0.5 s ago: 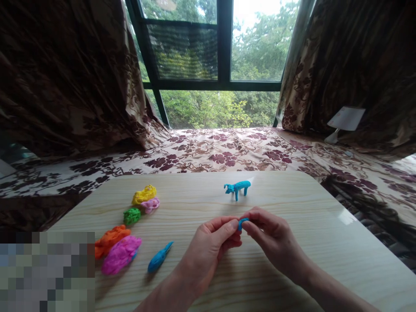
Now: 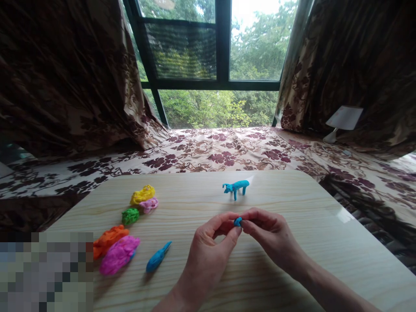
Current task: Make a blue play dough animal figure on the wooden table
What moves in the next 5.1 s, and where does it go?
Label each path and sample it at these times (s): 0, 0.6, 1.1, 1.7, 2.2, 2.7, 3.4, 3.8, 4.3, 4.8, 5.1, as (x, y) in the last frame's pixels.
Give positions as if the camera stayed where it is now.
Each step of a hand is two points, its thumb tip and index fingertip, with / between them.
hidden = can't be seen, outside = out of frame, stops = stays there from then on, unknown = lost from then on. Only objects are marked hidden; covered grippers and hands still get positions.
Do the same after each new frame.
small blue play dough piece: (239, 222) (236, 226) (237, 225) (240, 237) hidden hidden hidden hidden hidden hidden (231, 258)
left hand: (241, 227)/(240, 215) (234, 219)/(242, 230) (236, 225)/(239, 224) (222, 219)/(227, 218) (218, 214)/(224, 217) stops
right hand: (244, 223)/(238, 222) (243, 227)/(239, 230) (244, 225)/(239, 220) (249, 241)/(241, 244) (250, 277)/(233, 250) (258, 288)/(242, 256) (244, 274)/(231, 244) (243, 285)/(229, 252) (240, 287)/(228, 250) outside/(229, 267) (234, 292)/(227, 248)

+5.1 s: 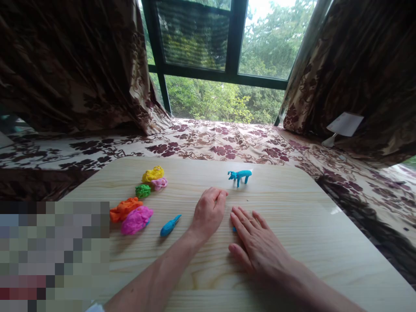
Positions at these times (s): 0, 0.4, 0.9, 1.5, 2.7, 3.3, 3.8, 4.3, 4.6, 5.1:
small blue play dough piece: (235, 230) (235, 238) (236, 235) (236, 227) (253, 228) (255, 236) (254, 231) (250, 249) stops
left hand: (224, 193)/(231, 196) (225, 193)/(231, 196) (226, 193)/(232, 196) (227, 193)/(232, 196) (246, 219)/(252, 218) (240, 211)/(247, 213) (248, 226)/(252, 222) (240, 256)/(249, 248) (235, 256)/(244, 232) (230, 255)/(239, 230)
right hand: (237, 255)/(232, 222) (240, 273)/(235, 231) (240, 273)/(234, 230) (238, 258)/(234, 221) (271, 252)/(258, 227) (262, 272)/(257, 232) (262, 273)/(257, 235) (259, 287)/(252, 246) (258, 292)/(252, 245) (255, 291)/(250, 244)

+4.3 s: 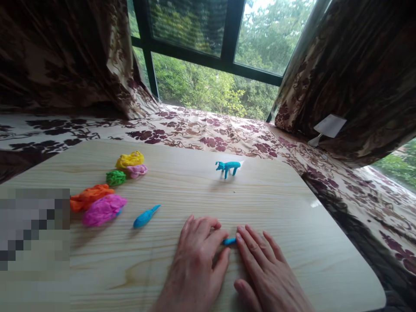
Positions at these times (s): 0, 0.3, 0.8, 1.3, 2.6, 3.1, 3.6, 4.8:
small blue play dough piece: (231, 241) (229, 239) (230, 242) (233, 250) (231, 234) (231, 237) (227, 235) (216, 240)
left hand: (220, 248)/(231, 239) (214, 249)/(226, 224) (209, 248)/(221, 221) (210, 247)/(222, 222) (219, 247)/(227, 225) (219, 244)/(228, 238) (219, 244)/(228, 238) (201, 239)/(212, 219)
right hand: (237, 278)/(233, 238) (236, 284)/(234, 237) (233, 283)/(232, 236) (236, 299)/(234, 247) (235, 280)/(230, 236) (243, 271)/(239, 231) (238, 274)/(236, 233) (220, 273)/(216, 237)

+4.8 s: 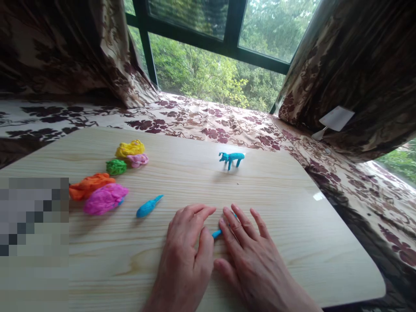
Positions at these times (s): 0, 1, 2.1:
small blue play dough piece: (222, 231) (227, 245) (232, 231)
left hand: (208, 230)/(218, 211) (208, 231)/(219, 211) (221, 236)/(231, 226)
right hand: (226, 263)/(222, 228) (226, 294)/(223, 239) (241, 263)/(237, 224)

